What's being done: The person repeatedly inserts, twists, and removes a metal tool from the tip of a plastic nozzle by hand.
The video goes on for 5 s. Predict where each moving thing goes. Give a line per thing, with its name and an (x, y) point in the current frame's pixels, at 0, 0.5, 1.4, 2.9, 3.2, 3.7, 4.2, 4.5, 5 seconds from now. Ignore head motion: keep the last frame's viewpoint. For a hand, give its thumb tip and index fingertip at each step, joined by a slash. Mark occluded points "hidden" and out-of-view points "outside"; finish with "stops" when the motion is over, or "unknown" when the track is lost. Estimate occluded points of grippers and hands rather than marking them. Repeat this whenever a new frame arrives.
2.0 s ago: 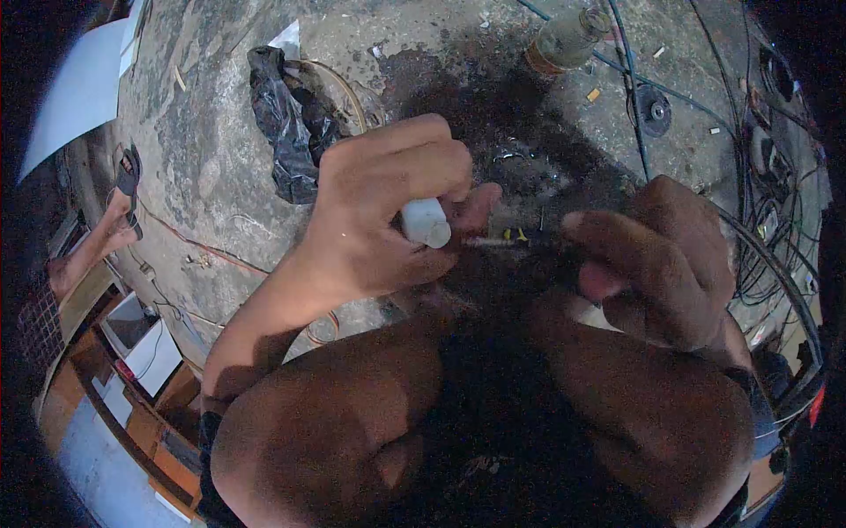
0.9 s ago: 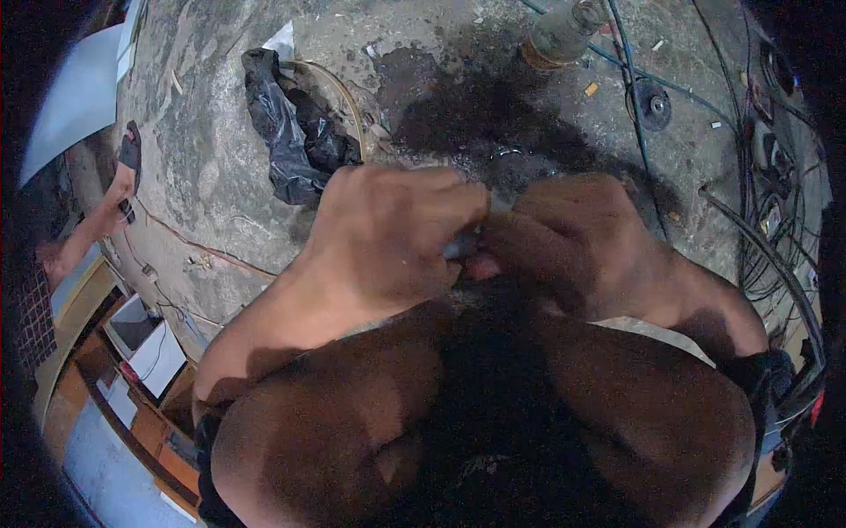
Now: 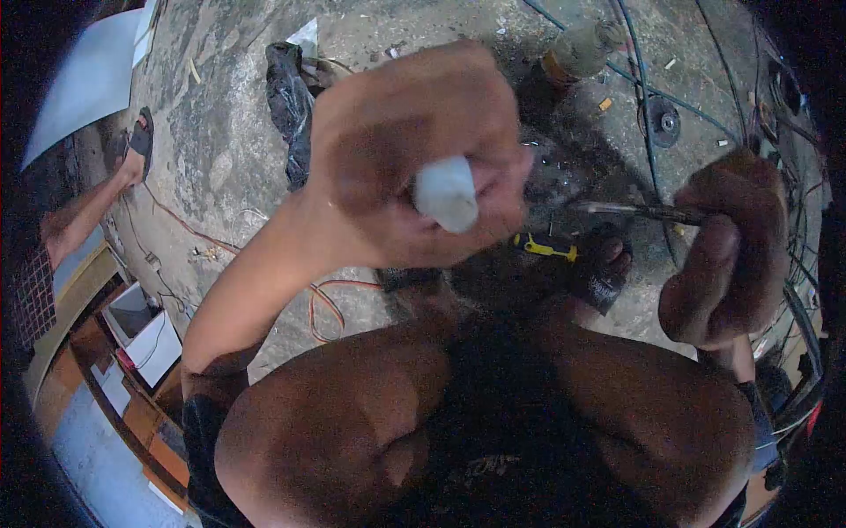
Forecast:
white plastic nozzle: (446, 193) (472, 231) (489, 275) (544, 227) (490, 222) (422, 140) (462, 217) (466, 217) (524, 220)
thin metal rod tool: (644, 211) (621, 288) (575, 354) hidden (530, 236) (554, 190) (585, 249) (564, 259) (572, 222)
left hand: (522, 152)/(478, 166) (533, 192)/(499, 200) (547, 231)/(545, 192) (515, 209)/(529, 174) (475, 191)/(485, 174) (473, 129)/(433, 125) (523, 171)/(492, 148) (525, 212)/(523, 166) (555, 245)/(556, 152)
right hand: (693, 211)/(687, 192) (661, 313)/(686, 244) (630, 378)/(676, 332) (554, 238)/(556, 220) (540, 257)/(557, 248) (593, 206)/(593, 188) (644, 266)/(647, 225) (623, 289)/(646, 267) (558, 246)/(595, 212)

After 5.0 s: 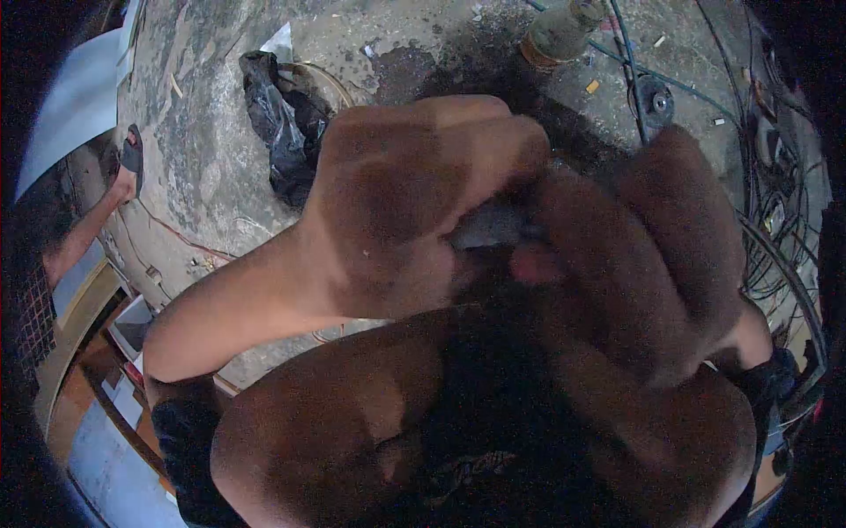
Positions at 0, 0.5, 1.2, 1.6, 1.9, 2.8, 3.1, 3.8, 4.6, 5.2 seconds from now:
white plastic nozzle: (486, 228) (490, 265) (492, 301) (354, 179) (388, 189) (443, 306) (456, 313) (486, 296) (469, 216) (460, 181)
thin metal rod tool: (534, 232) hidden hidden (548, 249) (559, 228) (588, 343) (571, 358) (540, 310) (496, 216) (478, 183)
left hand: (525, 253)/(519, 150) (542, 200)/(570, 134) (503, 316)/(531, 247) (382, 193)/(386, 156) (441, 212)/(414, 191) (504, 380)/(476, 319) (472, 404)/(508, 324) (514, 324)/(507, 291) (508, 279)/(478, 249) (446, 191)/(435, 174)
right hand: (521, 259)/(559, 222) (516, 197)/(531, 202) (513, 315)/(522, 301) (579, 243)/(588, 255) (590, 230)/(605, 239) (607, 441)/(658, 331) (609, 414)/(658, 357) (546, 384)/(580, 290) (487, 328)/(509, 258) (506, 210)/(497, 183)

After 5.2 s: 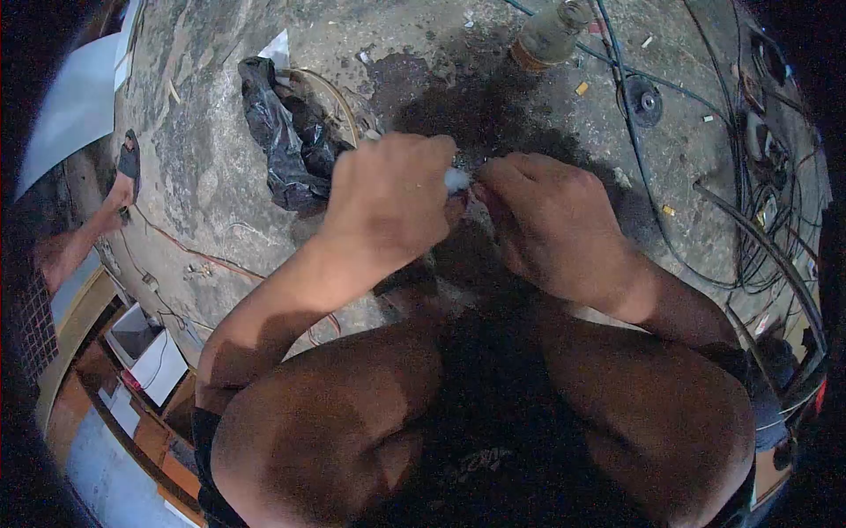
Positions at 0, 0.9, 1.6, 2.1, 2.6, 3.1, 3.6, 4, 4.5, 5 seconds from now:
white plastic nozzle: (455, 180) (412, 166) (440, 210) (466, 241) (498, 241) (502, 217) (499, 218) (513, 219) (500, 221) (496, 204)
thin metal rod tool: (472, 180) (552, 176) (649, 181) (620, 250) (637, 193) (640, 151) (589, 185) (613, 183) hidden hidden
left hand: (442, 190)/(430, 174) (442, 181)/(440, 140) (480, 239)/(467, 194) (484, 269)/(477, 219) (509, 289)/(507, 217) (544, 276)/(521, 214) (536, 245)/(511, 215) (561, 255)/(531, 218) (545, 250)/(529, 210) (513, 212)/(508, 167)
right hand: (500, 206)/(490, 180) (579, 194)/(574, 161) (686, 199)/(659, 190) (546, 240)/(573, 235) (556, 227)/(550, 125) (713, 68)/(611, 64) (744, 69)/(698, 45) (752, 78)/(713, 56) (690, 33)/(634, 33) (616, 29)/(573, 57)

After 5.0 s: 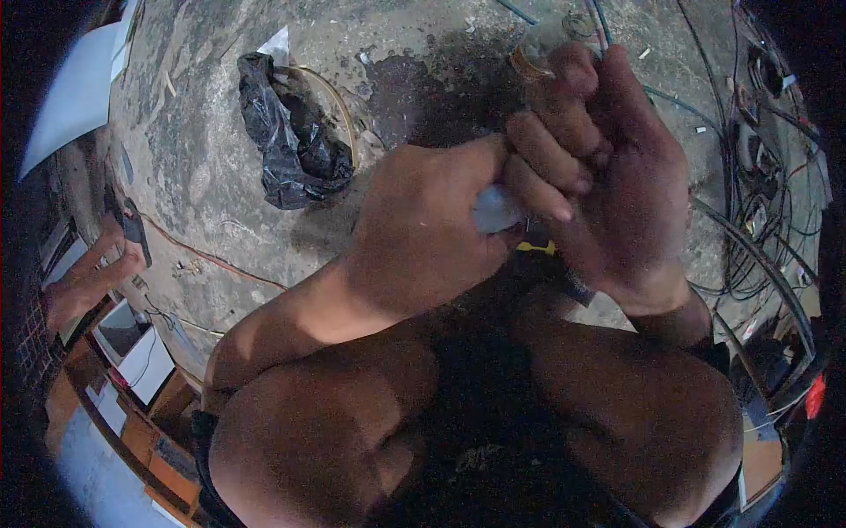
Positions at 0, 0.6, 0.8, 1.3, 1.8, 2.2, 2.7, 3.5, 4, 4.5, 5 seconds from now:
white plastic nozzle: (496, 209) (494, 246) (494, 256) (492, 277) (512, 285) (518, 270) (507, 246) (486, 203) (495, 196) (479, 210) (465, 202)
thin metal rod tool: hidden (520, 191) (515, 212) (521, 239) (526, 267) (533, 246) (532, 243) (526, 205) (535, 179) (511, 192) (513, 181)
left hand: (512, 216)/(509, 173) (471, 212)/(475, 189) (464, 219)/(462, 203) (507, 309)/(483, 264) (515, 351)/(501, 295) (521, 309)/(512, 269) (523, 262)/(496, 238) (486, 210)/(480, 187) (507, 204)/(495, 181) (496, 219)/(481, 199) (499, 219)/(481, 191)
right hand: (623, 47)/(583, 73) (609, 108)/(526, 154) (592, 152)/(515, 177) (507, 220)/(483, 187) (521, 187)/(491, 222) (527, 158)/(483, 207) (535, 182)/(488, 203) (524, 223)/(520, 189) (602, 160)/(558, 155) (557, 159)/(521, 168) (494, 193)/(493, 186)

